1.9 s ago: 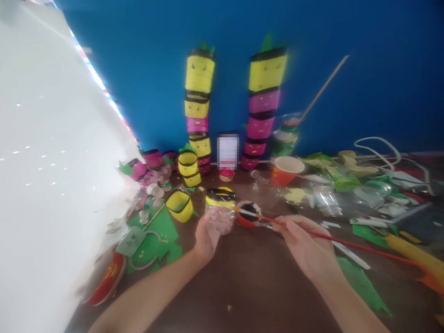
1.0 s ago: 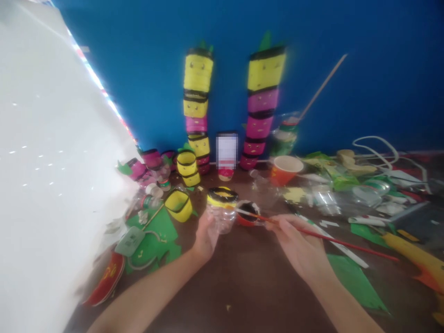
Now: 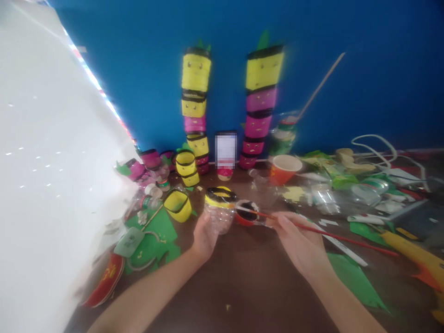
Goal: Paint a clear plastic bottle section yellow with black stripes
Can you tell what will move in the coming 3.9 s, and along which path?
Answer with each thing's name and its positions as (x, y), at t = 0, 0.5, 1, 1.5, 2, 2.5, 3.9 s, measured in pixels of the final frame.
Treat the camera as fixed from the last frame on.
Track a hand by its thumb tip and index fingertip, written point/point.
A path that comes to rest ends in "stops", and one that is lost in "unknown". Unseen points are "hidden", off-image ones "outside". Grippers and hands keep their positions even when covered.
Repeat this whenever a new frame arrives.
left hand: (210, 212)/(218, 209) (208, 210)/(216, 210) (204, 209)/(218, 209) stops
right hand: (279, 215)/(275, 216) (279, 213)/(275, 214) (287, 216)/(284, 217) (279, 216)/(276, 216) (280, 219)/(276, 219) (281, 218)/(277, 218) (283, 220)/(278, 220)

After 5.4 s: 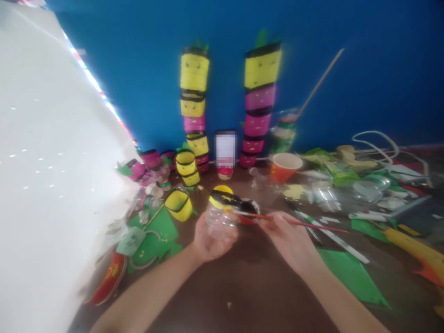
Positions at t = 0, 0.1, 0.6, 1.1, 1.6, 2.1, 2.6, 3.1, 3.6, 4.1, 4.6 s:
long red paintbrush: (289, 222) (288, 222) (310, 233) (313, 234) (316, 235) (315, 235) (316, 234) (317, 237) (318, 236) (314, 232) (310, 239)
right hand: (274, 215)/(269, 219) (274, 215)/(269, 218) (287, 221)/(282, 222) unknown

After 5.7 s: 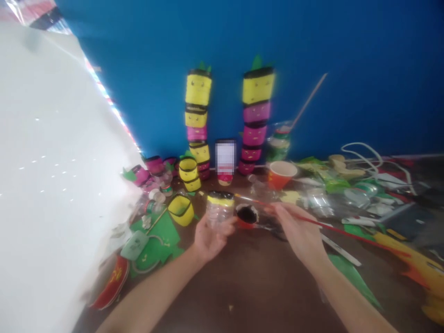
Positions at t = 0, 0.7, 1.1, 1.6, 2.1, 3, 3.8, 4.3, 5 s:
clear plastic bottle section with black and yellow rim: (220, 209) (206, 216) (214, 215) (216, 212) (227, 213) stops
long red paintbrush: (304, 219) (266, 183) (262, 181) (310, 204) (313, 226) (311, 226) stops
left hand: (212, 209)/(225, 208) (204, 214)/(212, 211) (213, 214)/(218, 207) (215, 215)/(216, 207) (227, 221)/(226, 213) (226, 222)/(225, 213) (229, 222)/(223, 216) stops
right hand: (275, 206)/(271, 206) (239, 188)/(239, 196) (237, 191)/(237, 199) (273, 192)/(272, 197) (287, 214)/(288, 217) (282, 216)/(283, 217) (282, 210)/(281, 215) stops

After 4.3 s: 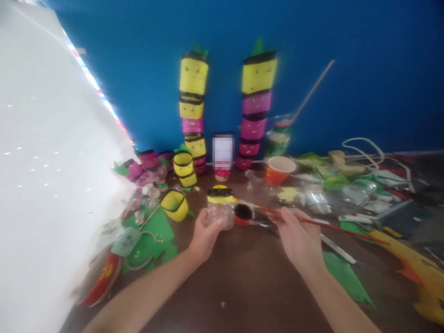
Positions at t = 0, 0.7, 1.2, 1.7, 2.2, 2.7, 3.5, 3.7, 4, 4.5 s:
long red paintbrush: (307, 221) (306, 222) (298, 224) (304, 223) (305, 223) (306, 223) (306, 224) (306, 222) (306, 221) (305, 225)
left hand: (223, 218)/(218, 212) (223, 218)/(216, 211) (225, 221)/(217, 212) (224, 219)/(217, 211) (221, 218)/(221, 206) (221, 217)/(221, 206) (220, 217)/(220, 206) (218, 215)/(222, 207) (213, 211)/(223, 205) (210, 209)/(224, 207)
right hand: (280, 207)/(280, 214) (279, 206)/(277, 213) (270, 212)/(266, 216) (277, 208)/(275, 214) (278, 208)/(276, 213) unknown

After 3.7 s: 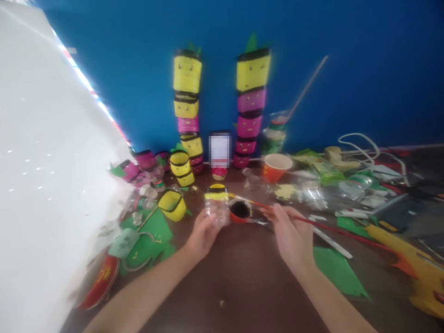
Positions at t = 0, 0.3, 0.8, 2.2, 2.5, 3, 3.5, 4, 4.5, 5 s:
clear plastic bottle section with black and yellow rim: (217, 207) (218, 206) (221, 208) (201, 205) (201, 205) (202, 205) (212, 207) (217, 209) stops
long red paintbrush: (302, 219) (302, 218) (301, 223) (259, 191) (250, 178) (275, 175) (298, 216) stops
left hand: (215, 214)/(219, 206) (210, 210)/(220, 204) (208, 208)/(221, 206) (191, 208)/(206, 203) (191, 208)/(205, 203) (193, 208)/(208, 205) (200, 208)/(212, 206) (204, 210)/(215, 206) stops
right hand: (275, 205)/(272, 211) (275, 205)/(272, 211) (273, 211)/(271, 212) (232, 189)/(233, 196) (227, 185)/(228, 194) (249, 174)/(247, 185) (278, 207)/(274, 208) (270, 207)/(267, 210) stops

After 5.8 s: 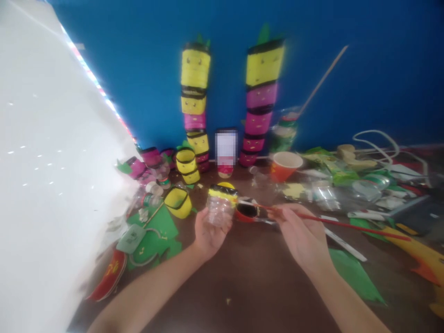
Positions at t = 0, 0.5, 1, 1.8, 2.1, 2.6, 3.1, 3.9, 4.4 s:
right hand: (282, 206)/(279, 210) (285, 207)/(281, 209) (292, 204)/(286, 211) (286, 203)/(283, 208) (293, 204)/(288, 207) (285, 207)/(282, 208) (291, 207)/(284, 209) (286, 208)/(280, 209) (284, 208)/(280, 209)

